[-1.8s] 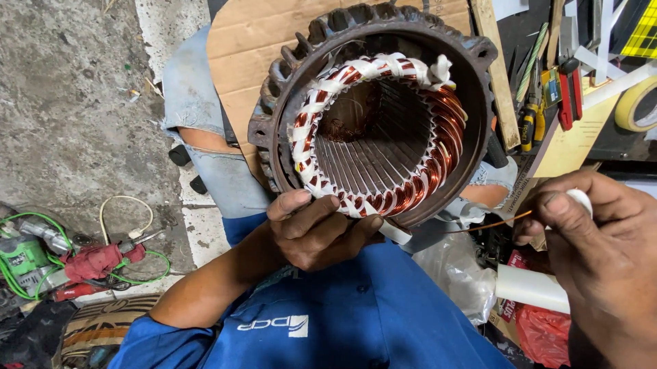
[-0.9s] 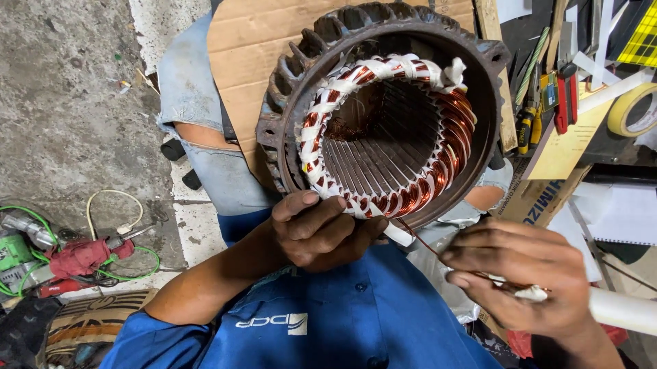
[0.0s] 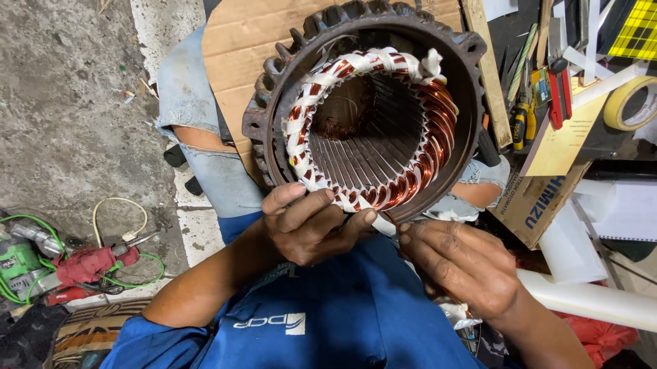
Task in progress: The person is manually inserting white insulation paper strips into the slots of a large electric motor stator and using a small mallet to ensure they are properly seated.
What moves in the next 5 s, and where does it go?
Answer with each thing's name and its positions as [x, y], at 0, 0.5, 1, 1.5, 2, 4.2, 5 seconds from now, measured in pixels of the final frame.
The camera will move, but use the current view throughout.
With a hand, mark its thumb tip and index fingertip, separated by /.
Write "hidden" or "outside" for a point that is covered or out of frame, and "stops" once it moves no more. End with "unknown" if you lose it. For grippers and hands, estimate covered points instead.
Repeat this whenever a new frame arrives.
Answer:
electric motor stator with copper windings: [364, 113] [369, 124] [380, 183] [377, 168] [368, 155] [366, 169] [363, 160]
long white insulation strip: [385, 225] [387, 239] [401, 291] [401, 267] [397, 259] [444, 177] [475, 95]
copper wire lacing needle: [394, 223] [400, 246] [401, 251] hidden hidden hidden hidden
left hand: [367, 213]/[374, 212] [373, 247]/[376, 218] [375, 246]/[369, 244] [368, 221]/[366, 221] [364, 216]/[360, 218] [368, 226]/[361, 223] [361, 224]/[356, 227]
right hand: [406, 276]/[404, 245] [407, 272]/[404, 252] [436, 279]/[409, 248] [423, 236]/[395, 232] [435, 224]/[406, 225] [518, 127]/[503, 111] [401, 181]/[415, 190]

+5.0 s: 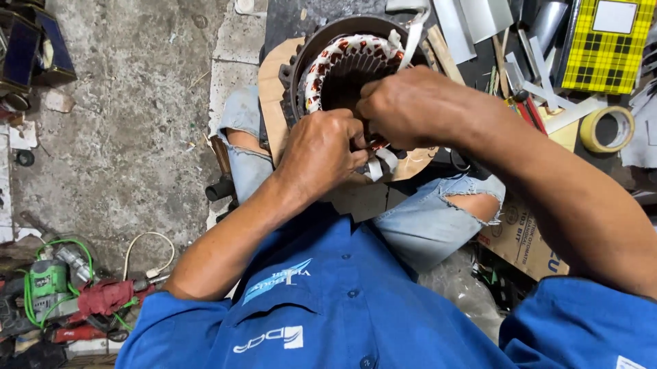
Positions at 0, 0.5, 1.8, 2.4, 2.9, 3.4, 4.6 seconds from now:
electric motor stator with copper windings: [356, 90] [357, 92] [356, 90] [355, 89] [356, 91] [355, 89] [359, 105]
long white insulation strip: [413, 43] [411, 49] [389, 40] [382, 64] [368, 67] [364, 45] [357, 96]
left hand: [359, 153]/[355, 150] [359, 154]/[354, 151] [361, 153]/[356, 148] [359, 150]/[356, 149] [358, 152]/[353, 151] [361, 152]/[356, 145] [357, 91]/[347, 104]
right hand: [384, 115]/[395, 127] [380, 114]/[395, 127] [377, 93]/[380, 102] [359, 82]/[403, 96] [364, 73]/[376, 96] [355, 56]/[370, 79] [328, 56]/[336, 64]

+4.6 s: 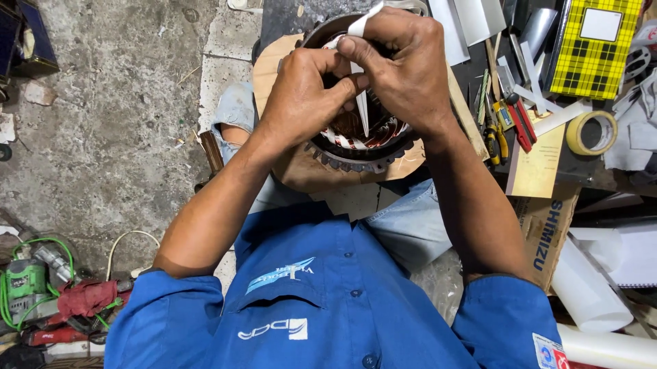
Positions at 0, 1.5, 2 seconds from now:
small mallet with black handle: hidden [475, 103] [398, 149]
left hand: [360, 82]/[350, 95] [343, 45]/[336, 55] [345, 45]/[339, 49]
right hand: [334, 45]/[342, 53] [482, 122]/[477, 117] [432, 156]/[408, 135]

